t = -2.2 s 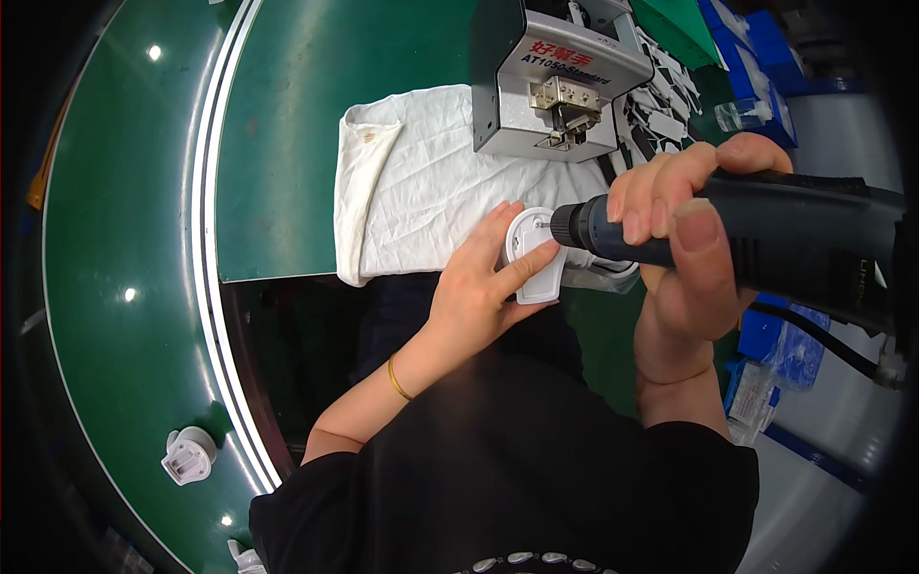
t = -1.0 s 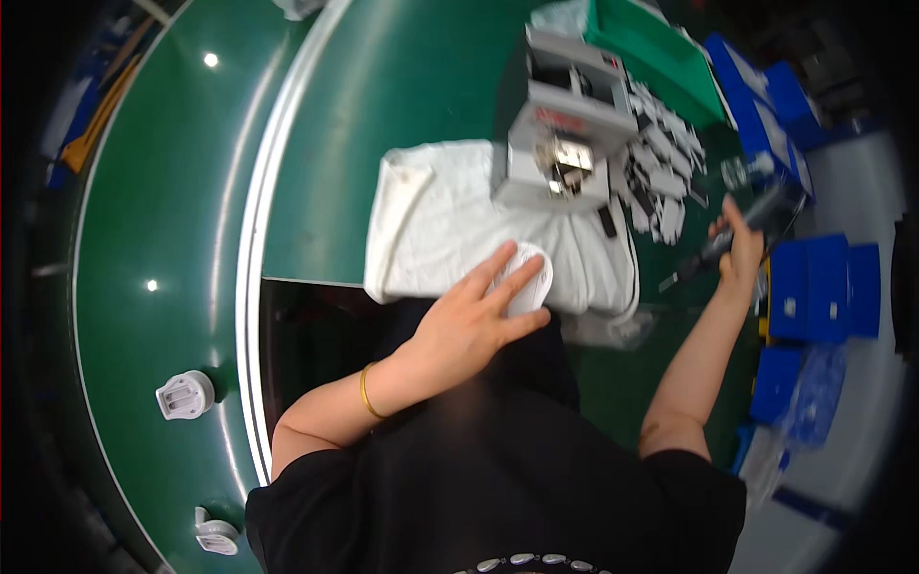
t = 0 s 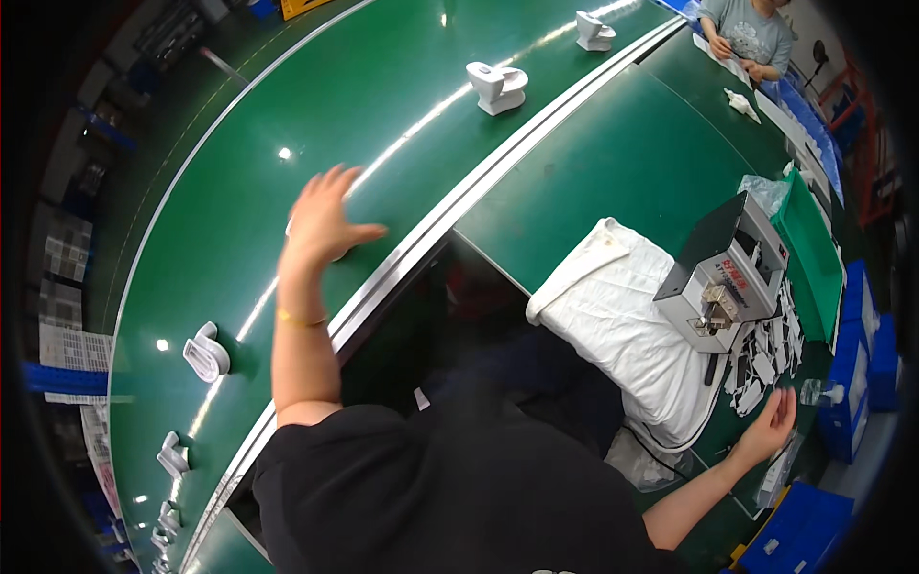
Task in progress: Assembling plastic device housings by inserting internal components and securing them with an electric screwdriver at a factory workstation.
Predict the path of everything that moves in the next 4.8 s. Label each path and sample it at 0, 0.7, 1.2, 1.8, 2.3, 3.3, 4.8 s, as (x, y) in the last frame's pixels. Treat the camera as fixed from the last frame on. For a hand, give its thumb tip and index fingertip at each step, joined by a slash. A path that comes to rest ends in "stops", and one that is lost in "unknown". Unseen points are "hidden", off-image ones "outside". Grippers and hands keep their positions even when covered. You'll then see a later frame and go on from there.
black electric screwdriver: (760, 430) (791, 413) (791, 413) (791, 413) (791, 413) (758, 442) (766, 386)
white plastic housing: (405, 252) (584, 271) (681, 347) (670, 359) (672, 361) (653, 385) (638, 385)
white battery cover: hidden (747, 368) (762, 373) (666, 374) (650, 379) (643, 392) (632, 394)
left hand: (371, 229)/(355, 170) (545, 267)/(557, 215) (655, 392)/(680, 310) (644, 388)/(681, 322) (656, 372)/(669, 318) (620, 432)/(668, 341) (612, 412)/(653, 388)
right hand: (777, 395)/(789, 388) (736, 367)/(744, 364) (763, 380)/(776, 359) (675, 383)/(690, 356) (672, 372)/(706, 329) (766, 423)/(762, 415) (755, 369)/(795, 330)

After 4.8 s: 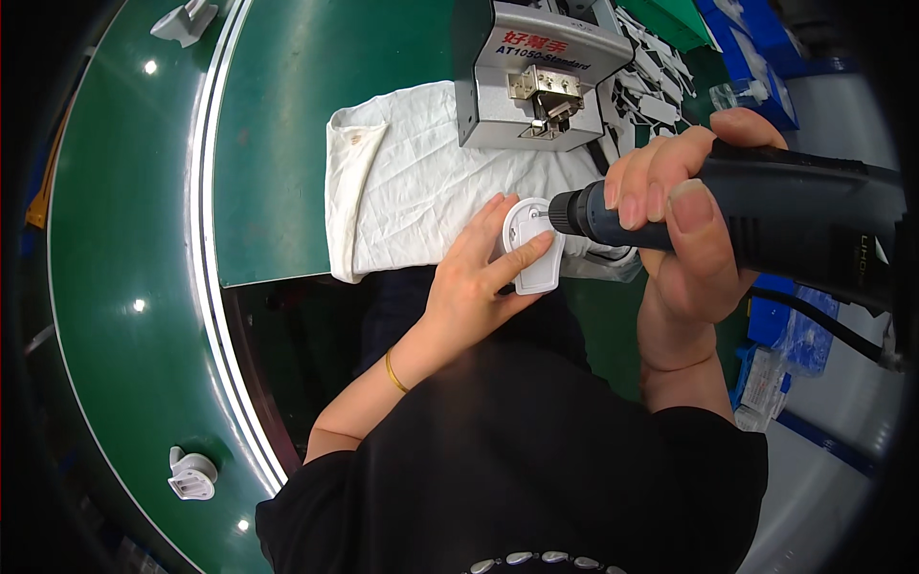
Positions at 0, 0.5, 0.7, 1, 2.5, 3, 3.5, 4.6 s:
black electric screwdriver: (725, 218) (704, 211) (695, 206) (693, 207) (708, 170) stops
white plastic housing: (531, 245) (532, 245) (534, 246) (527, 246) (579, 233) (639, 246) (621, 234) (574, 235)
white battery cover: (534, 257) (534, 258) (536, 258) (530, 258) (580, 242) (641, 254) (620, 240) (577, 243)
small white rag: hidden hidden hidden hidden (629, 105) (673, 205) (764, 121) (763, 98)
left hand: (531, 286)/(551, 239) (532, 285)/(549, 238) (534, 285)/(551, 239) (528, 286)/(545, 238) (575, 282)/(588, 160) (638, 293)/(660, 186) (618, 294)/(627, 175) (587, 287)/(554, 177)
right hand: (684, 189)/(713, 83) (660, 185)/(690, 93) (633, 181)/(667, 102) (629, 176)/(662, 103) (637, 127)/(636, 130) (665, 206)/(670, 197) (756, 115)/(770, 114) (771, 101)/(766, 88)

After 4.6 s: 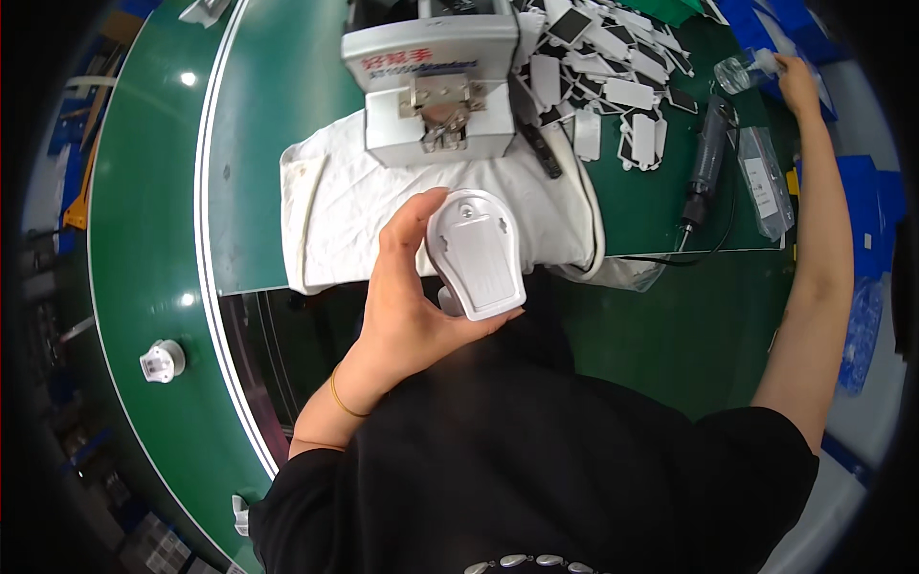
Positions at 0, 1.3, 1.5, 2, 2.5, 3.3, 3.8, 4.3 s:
white plastic housing: (474, 254) (368, 293) (360, 294) (349, 285) (361, 294) (271, 334) (249, 271) (171, 144)
white battery cover: (478, 263) (421, 274) (421, 276) (424, 274) (429, 277) (345, 297) hidden hidden
small white rag: (771, 62) (533, 278) (486, 252) (431, 215) (447, 221) (337, 114) (323, 99) (323, 99)
left hand: (506, 308)/(435, 197) (449, 287)/(372, 224) (449, 293)/(358, 220) (448, 289)/(357, 212) (447, 291)/(360, 216) (394, 338)/(281, 233) (285, 245)/(253, 210) (189, 155)/(168, 162)
right hand: (782, 65)/(774, 50) (518, 301)/(478, 292) (494, 280)/(445, 278) (441, 227)/(402, 221) (437, 227)/(403, 226) (335, 138)/(295, 116) (326, 283)/(305, 195) (382, 272)/(358, 242)

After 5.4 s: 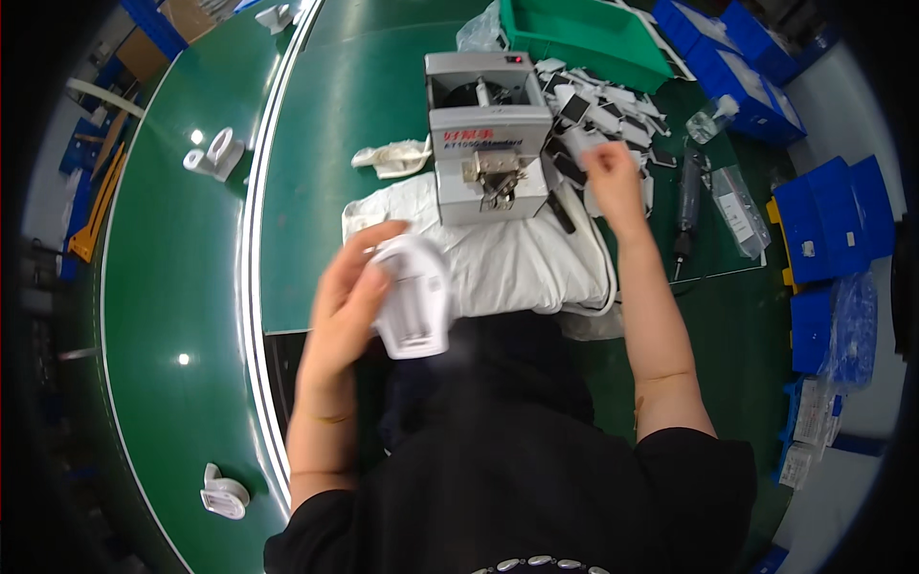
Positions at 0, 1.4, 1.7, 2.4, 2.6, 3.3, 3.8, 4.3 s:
black electric screwdriver: (688, 204) (688, 204) (694, 199) (505, 88) (500, 90) (570, 218) (566, 224) (573, 226)
white plastic housing: (412, 296) (503, 293) (506, 291) (497, 297) stops
white battery cover: (579, 145) (510, 305) (512, 300) (506, 309) stops
left hand: (386, 265)/(396, 227) (523, 327)/(488, 230) (525, 344)/(486, 242) (515, 342)/(513, 276) (516, 344)/(514, 277) (517, 338)/(517, 284) stops
right hand: (585, 153)/(592, 153) (518, 286)/(521, 227) (677, 184)/(705, 177) (508, 100)/outside (466, 115)/(511, 20) (516, 222)/(530, 127) (515, 228)/(531, 152) (518, 223)/(530, 163)

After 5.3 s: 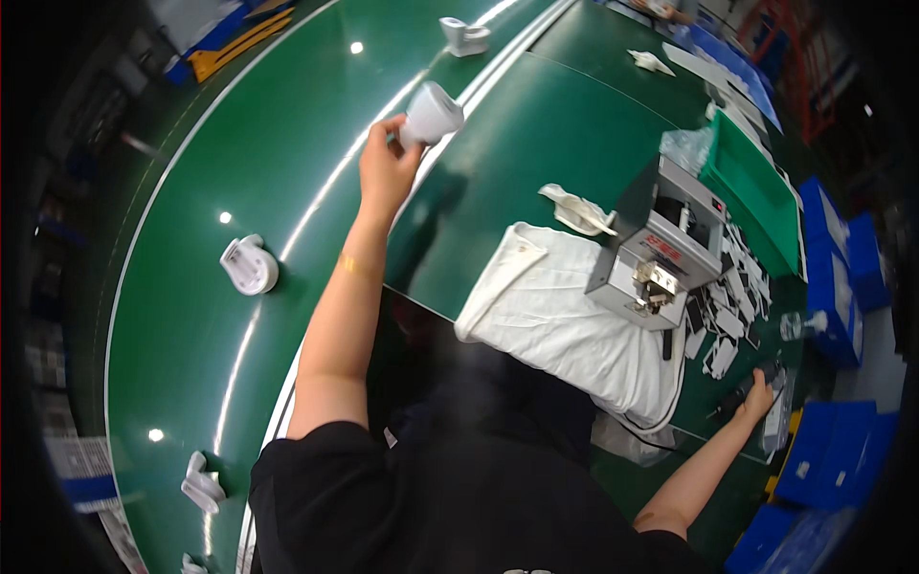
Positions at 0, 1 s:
white plastic housing: (431, 115) (385, 101)
white plastic housing: (248, 265) (274, 265)
left hand: (427, 148)/(406, 129) (241, 286)/(235, 264)
right hand: (756, 368)/(758, 368) (704, 333)/(711, 332)

